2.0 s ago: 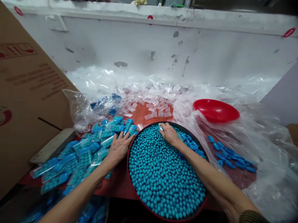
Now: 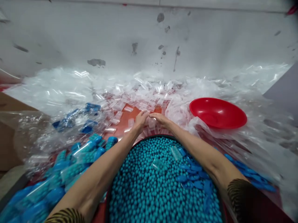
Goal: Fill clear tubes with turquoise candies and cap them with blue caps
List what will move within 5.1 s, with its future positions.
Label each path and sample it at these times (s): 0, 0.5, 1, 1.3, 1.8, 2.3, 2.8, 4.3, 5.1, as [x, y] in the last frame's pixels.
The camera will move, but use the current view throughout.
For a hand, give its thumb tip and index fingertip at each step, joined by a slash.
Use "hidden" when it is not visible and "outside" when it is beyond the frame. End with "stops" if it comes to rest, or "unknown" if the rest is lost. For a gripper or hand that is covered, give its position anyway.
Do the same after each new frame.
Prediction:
bunch of clear plastic tubes: [151, 126] [157, 149] [157, 185] [174, 217] stops
handful of clear candy tubes: hidden hidden hidden hidden [157, 190] [148, 203] [158, 206] [157, 201] [157, 210]
left hand: [149, 112]/[148, 110] [154, 138]/[155, 129] [151, 168]/[155, 153] [148, 188]/[147, 169] [162, 202]/[154, 179] [154, 211]/[155, 190] outside/[160, 218] [154, 222]/[158, 203] [159, 222]/[158, 197]
right hand: [149, 116]/[147, 117] [158, 143]/[152, 139] [160, 172]/[156, 158] [161, 185]/[159, 171] [164, 198]/[162, 190] [158, 191]/[151, 184] [164, 206]/[157, 201] [163, 196]/[156, 192] [139, 162]/[139, 148]

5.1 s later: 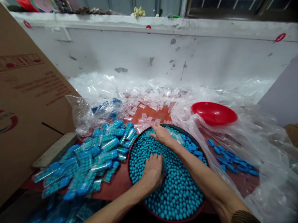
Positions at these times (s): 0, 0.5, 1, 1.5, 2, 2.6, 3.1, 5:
handful of clear candy tubes: [162, 167] [165, 164] [162, 167] [168, 164] [170, 164] [169, 166] [163, 165] [170, 158]
left hand: [163, 174]/[162, 160] [163, 170]/[164, 154] [162, 173]/[163, 159] [168, 175]/[170, 158] [171, 177]/[168, 150] [171, 177]/[170, 157] [163, 172]/[162, 154] [179, 166]/[170, 144]
right hand: [152, 135]/[151, 127] [166, 158]/[159, 151] [174, 144]/[172, 141] [168, 152]/[167, 155] [172, 152]/[167, 151] [169, 159]/[169, 162] [171, 192]/[166, 176] [180, 142]/[171, 142]

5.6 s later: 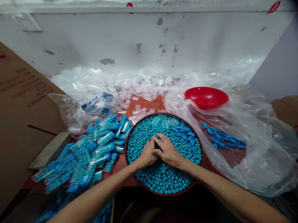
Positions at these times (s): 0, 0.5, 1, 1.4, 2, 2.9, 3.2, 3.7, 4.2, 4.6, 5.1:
handful of clear candy tubes: [157, 149] [164, 146] [161, 143] [160, 145] [156, 148] [167, 152] hidden hidden hidden hidden hidden
clear candy tube: hidden hidden hidden hidden hidden hidden [166, 164] [168, 161] [162, 158] stops
left hand: [164, 154]/[159, 135] [169, 154]/[159, 134] [165, 150]/[160, 133] [163, 154]/[156, 134] [157, 154]/[155, 148] [163, 156]/[165, 149] [156, 177]/[163, 166] [168, 164]/[169, 161] [166, 159]/[165, 158] [166, 159]/[166, 157] [166, 160]/[166, 156]
right hand: [154, 149]/[153, 138] [167, 139]/[163, 135] [161, 140]/[156, 136] [171, 158]/[169, 146] [162, 146]/[158, 145] [173, 155]/[167, 147] [172, 167]/[167, 165] [172, 161]/[169, 164] [178, 148]/[174, 145] [180, 138]/[178, 131] [183, 144]/[174, 142]

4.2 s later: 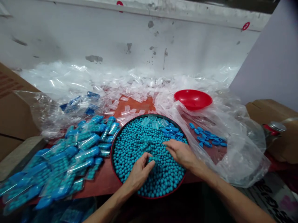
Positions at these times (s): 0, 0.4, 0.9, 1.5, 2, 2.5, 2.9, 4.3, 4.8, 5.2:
clear candy tube: [151, 161] [151, 161] [151, 162] [150, 162] [149, 161] [148, 164] [151, 164] [77, 148] hidden hidden
blue cap: hidden hidden [168, 139] [161, 143] [153, 154] [150, 158] [152, 158] [80, 143] hidden hidden
clear candy tube: hidden hidden hidden hidden hidden hidden hidden [149, 151] [150, 155] [154, 158]
left hand: [155, 162]/[154, 161] [155, 162]/[155, 159] [154, 162]/[154, 158] [155, 162]/[155, 157] [154, 161]/[153, 153] [152, 161]/[151, 154] [154, 163]/[154, 154] [85, 148]/[73, 137] [146, 160]/[148, 150] [154, 160]/[155, 156]
right hand: [167, 149]/[162, 146] [169, 139]/[167, 132] [172, 145]/[163, 144] [161, 143]/[158, 143] [156, 154]/[151, 151] [156, 163]/[147, 156] [160, 153]/[158, 144] [156, 152]/[153, 147] [151, 158]/[151, 155] [161, 158]/[161, 157]

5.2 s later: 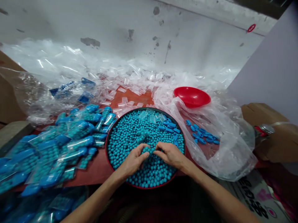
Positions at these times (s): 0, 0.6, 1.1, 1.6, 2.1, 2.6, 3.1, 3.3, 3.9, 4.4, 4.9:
clear candy tube: [149, 151] [143, 156] [142, 155] [140, 157] [143, 153] [141, 157] [76, 130] hidden hidden hidden hidden
blue cap: hidden [165, 135] [146, 148] [143, 149] [146, 148] [141, 150] [79, 124] hidden hidden hidden hidden
clear candy tube: hidden hidden hidden hidden hidden hidden [141, 138] [141, 139] [139, 144] [141, 150] [142, 151]
blue cap: hidden hidden hidden hidden hidden hidden hidden hidden hidden [165, 134] [159, 137]
left hand: [150, 153]/[150, 149] [148, 153]/[147, 150] [147, 153]/[146, 142] [144, 151]/[144, 145] [146, 153]/[146, 139] [146, 154]/[147, 147] [86, 130]/[80, 118] [105, 139]/[106, 129] [139, 144]/[142, 142] [145, 146]/[145, 144] [147, 149]/[146, 147]
right hand: [156, 151]/[157, 151] [163, 142]/[160, 137] [151, 149]/[146, 147] [150, 155]/[144, 148] [147, 158]/[144, 140] [138, 169]/[142, 141] [146, 145]/[140, 142] [143, 142]/[141, 143] [148, 141]/[145, 140] [163, 136]/[162, 134] [161, 138]/[160, 137]

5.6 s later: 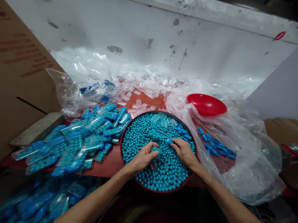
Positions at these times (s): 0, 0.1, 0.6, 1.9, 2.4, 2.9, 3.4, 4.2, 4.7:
clear candy tube: [155, 153] [156, 153] [155, 153] [157, 155] [143, 151] hidden hidden hidden hidden
blue cap: [169, 142] [172, 141] [159, 147] [158, 148] [145, 145] hidden hidden hidden hidden
clear candy tube: hidden hidden hidden hidden hidden [158, 140] [158, 153] [156, 155] [156, 155]
blue cap: hidden hidden hidden hidden hidden hidden hidden [172, 137] [169, 144]
left hand: [160, 152]/[159, 148] [160, 154]/[160, 148] [161, 155]/[160, 142] [161, 152]/[161, 146] [145, 148]/[147, 142] [130, 134]/[130, 125] [161, 153]/[160, 154] [161, 152]/[161, 150] [161, 154]/[161, 150]
right hand: [173, 144]/[170, 139] [172, 144]/[169, 141] [165, 149]/[160, 147] [153, 167]/[160, 143] [152, 161]/[156, 139] [161, 139]/[159, 132] [162, 158]/[162, 154] [170, 135]/[170, 137] [170, 149]/[164, 143]

